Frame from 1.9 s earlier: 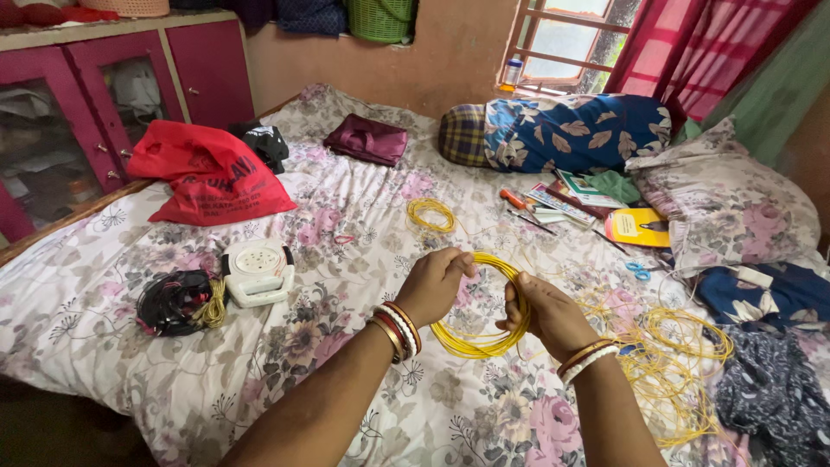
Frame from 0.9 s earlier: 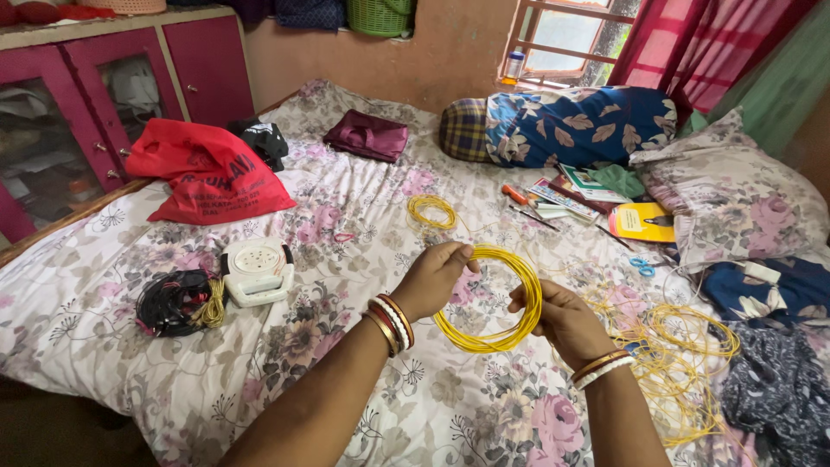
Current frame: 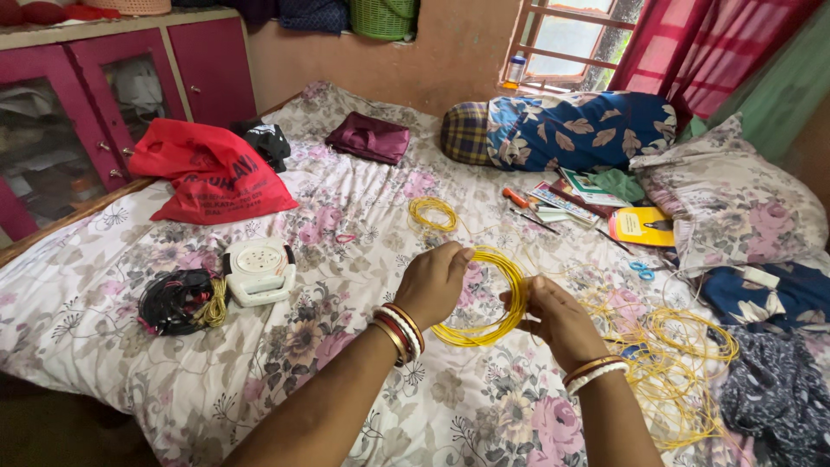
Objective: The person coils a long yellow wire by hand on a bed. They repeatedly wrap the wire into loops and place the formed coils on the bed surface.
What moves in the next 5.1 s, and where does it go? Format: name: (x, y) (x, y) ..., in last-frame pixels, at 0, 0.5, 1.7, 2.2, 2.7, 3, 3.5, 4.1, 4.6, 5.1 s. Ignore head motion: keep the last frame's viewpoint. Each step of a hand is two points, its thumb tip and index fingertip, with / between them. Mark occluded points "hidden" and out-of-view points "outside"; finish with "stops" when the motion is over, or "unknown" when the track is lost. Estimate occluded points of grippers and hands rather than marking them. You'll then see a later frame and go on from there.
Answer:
thick yellow wire coil: (479, 298) (481, 290) (481, 314) (474, 319) (473, 295) (475, 301) (484, 308) (480, 328) (479, 303) (484, 304)
left hand: (469, 250)/(461, 263) (458, 242)/(454, 258) (487, 276)/(481, 285) (481, 273)/(473, 281) (460, 246)/(457, 260) (468, 255)/(465, 270) (477, 266)/(475, 263) (491, 285)/(482, 293) (461, 258)/(462, 262) (460, 258)/(462, 276)
right hand: (539, 282)/(514, 288) (505, 304)/(500, 303) (505, 273)/(507, 303) (500, 277)/(493, 302) (508, 284)/(496, 303) (522, 278)/(507, 294) (519, 281)/(513, 303) (501, 288)/(492, 308) (515, 296)/(505, 310) (536, 268)/(521, 299)

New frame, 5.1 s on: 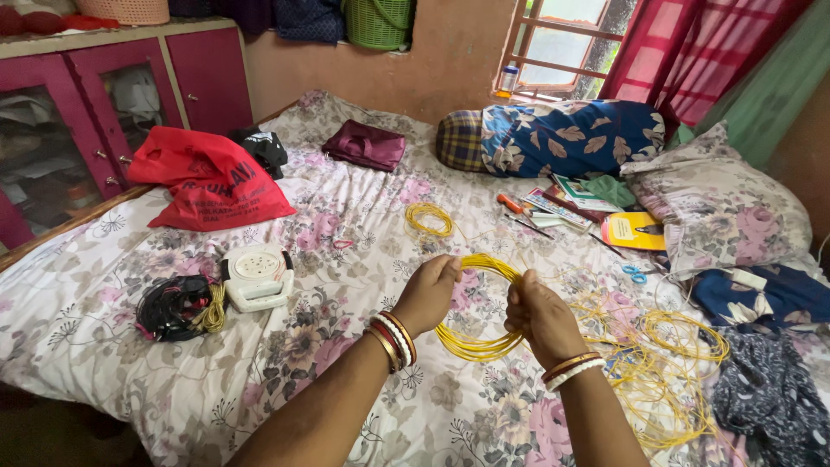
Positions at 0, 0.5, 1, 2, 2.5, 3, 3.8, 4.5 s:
thick yellow wire coil: (481, 307) (488, 308) (487, 331) (495, 309) (497, 318) (492, 351) (491, 316) (492, 346)
left hand: (457, 263)/(459, 280) (472, 277)/(471, 278) (494, 299)/(486, 292) (473, 268)/(475, 288) (474, 289)/(474, 304) (496, 314)/(486, 325) (462, 275)/(463, 295) (485, 310)/(481, 313)
right hand: (531, 272)/(517, 302) (530, 269)/(528, 300) (515, 284)/(519, 317) (538, 293)/(519, 307) (534, 289)/(531, 314) (502, 311)/(500, 338) (530, 293)/(517, 316) (506, 311)/(511, 339)

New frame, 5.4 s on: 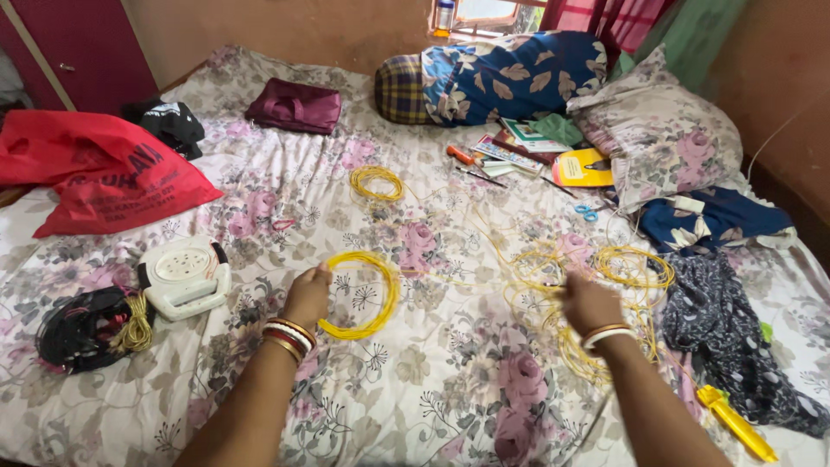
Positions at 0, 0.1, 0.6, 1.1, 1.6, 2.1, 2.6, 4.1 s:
thick yellow wire coil: (357, 296) (350, 298) (331, 326) (334, 323) (327, 323) stops
thin dark pencil: hidden (558, 286) (563, 282) (534, 287) (532, 292) (504, 299) (576, 289) (564, 291)
left hand: (324, 266)/(334, 283) (317, 272)/(327, 287) (301, 303)/(306, 311) (305, 308)/(293, 316) (316, 312)/(287, 291) (495, 310)/(498, 299) (420, 255)/(431, 266) (417, 286)/(428, 298)
right hand: (559, 291)/(568, 290) (578, 281)/(588, 284) (580, 283)/(586, 280) (538, 291)/(549, 292) (535, 293)/(545, 295) (506, 294)/(513, 290) (583, 288)/(580, 288) (487, 297)/(514, 269)

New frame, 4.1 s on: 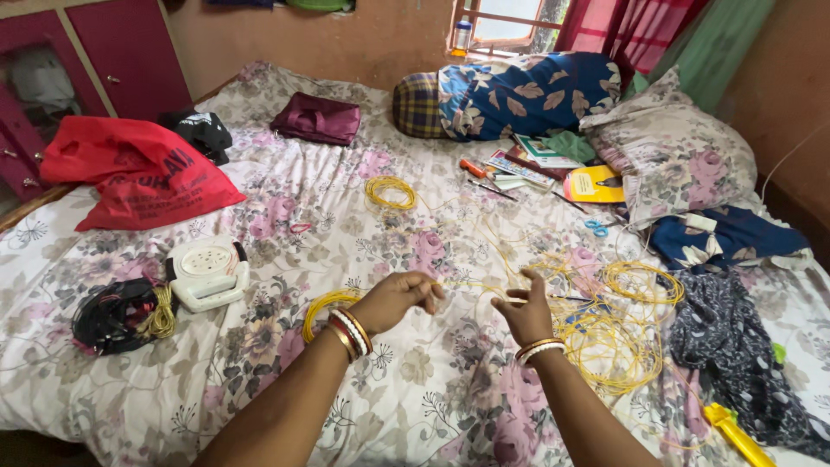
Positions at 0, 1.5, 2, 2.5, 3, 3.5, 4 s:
tangled loose yellow wire: (603, 344) (616, 336) (619, 339) (594, 340) (596, 335) (590, 343) (599, 341)
left hand: (428, 286)/(438, 298) (499, 269)/(499, 280) (473, 264)/(475, 274) (357, 221)/(365, 230) (275, 243)/(263, 239) (529, 275)/(519, 255) (455, 212)/(462, 231)
right hand: (496, 302)/(523, 276) (519, 266)/(500, 273) (518, 271)/(532, 277) (638, 264)/(620, 285) (674, 259)/(670, 286) (527, 253)/(541, 266) (579, 254)/(596, 270)

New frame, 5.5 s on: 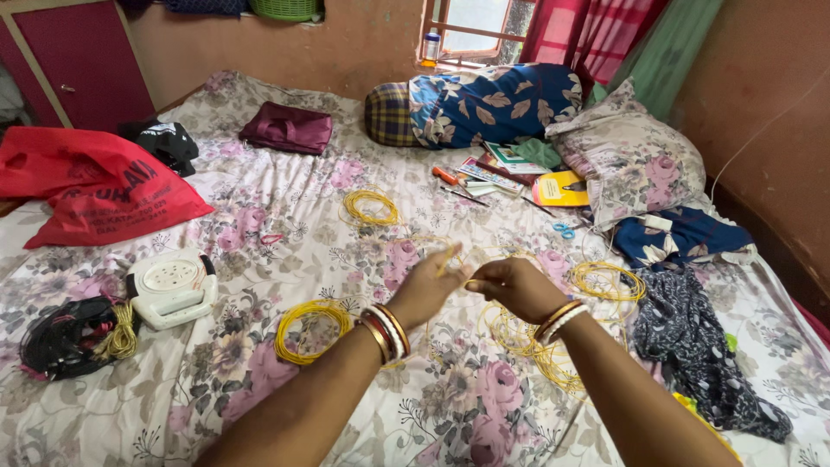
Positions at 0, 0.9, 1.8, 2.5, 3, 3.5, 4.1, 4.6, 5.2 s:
tangled loose yellow wire: (547, 348) (551, 340) (547, 340) (556, 329) (546, 339) (555, 343) (549, 318) (549, 318) (559, 321)
left hand: (467, 270)/(462, 246) (382, 285)/(397, 282) (314, 256)/(329, 254) (287, 272)/(308, 273) (182, 276)/(189, 283) (262, 269)/(273, 273) (401, 291)/(396, 273) (405, 295)/(402, 288) (414, 314)/(412, 317)
right hand: (472, 289)/(477, 289) (569, 291)/(557, 277) (562, 267)/(570, 262) (454, 284)/(460, 285) (565, 278)/(570, 283) (585, 317)/(592, 296) (455, 300)/(458, 281) (438, 309)/(445, 290) (483, 316)/(489, 315)

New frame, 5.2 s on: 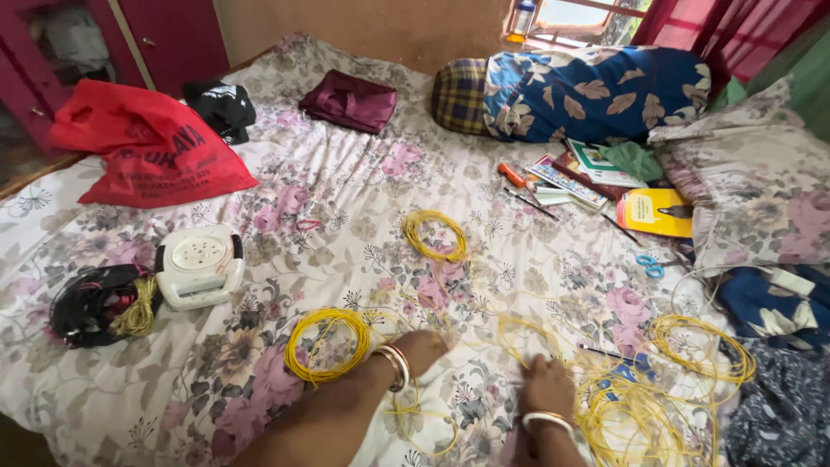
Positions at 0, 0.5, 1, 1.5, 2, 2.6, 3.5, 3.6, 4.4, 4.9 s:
small yellow wire coil: (434, 236) (566, 371) (639, 402) (640, 402) (605, 408) (601, 407) (617, 437) (617, 437) (617, 437) (608, 409)
tangled loose yellow wire: (629, 415) (699, 454) outside outside outside outside outside stops
left hand: (447, 349)/(444, 350) (324, 235)/(327, 253) (358, 292)/(345, 306) (433, 350)/(391, 356) (581, 431)/(565, 403) (592, 343)/(584, 351) (439, 235)/(440, 245) (449, 241)/(448, 251) (539, 357)/(569, 354) (508, 348)/(521, 338)
right hand: (529, 369)/(536, 369) (744, 466)/(777, 466) outside/(701, 439) (651, 401)/(690, 403) (623, 351)/(602, 343) (727, 332)/(712, 326) (734, 457)/(719, 454) (710, 398)/(702, 405) (599, 354)/(625, 337) (614, 386)/(639, 367)

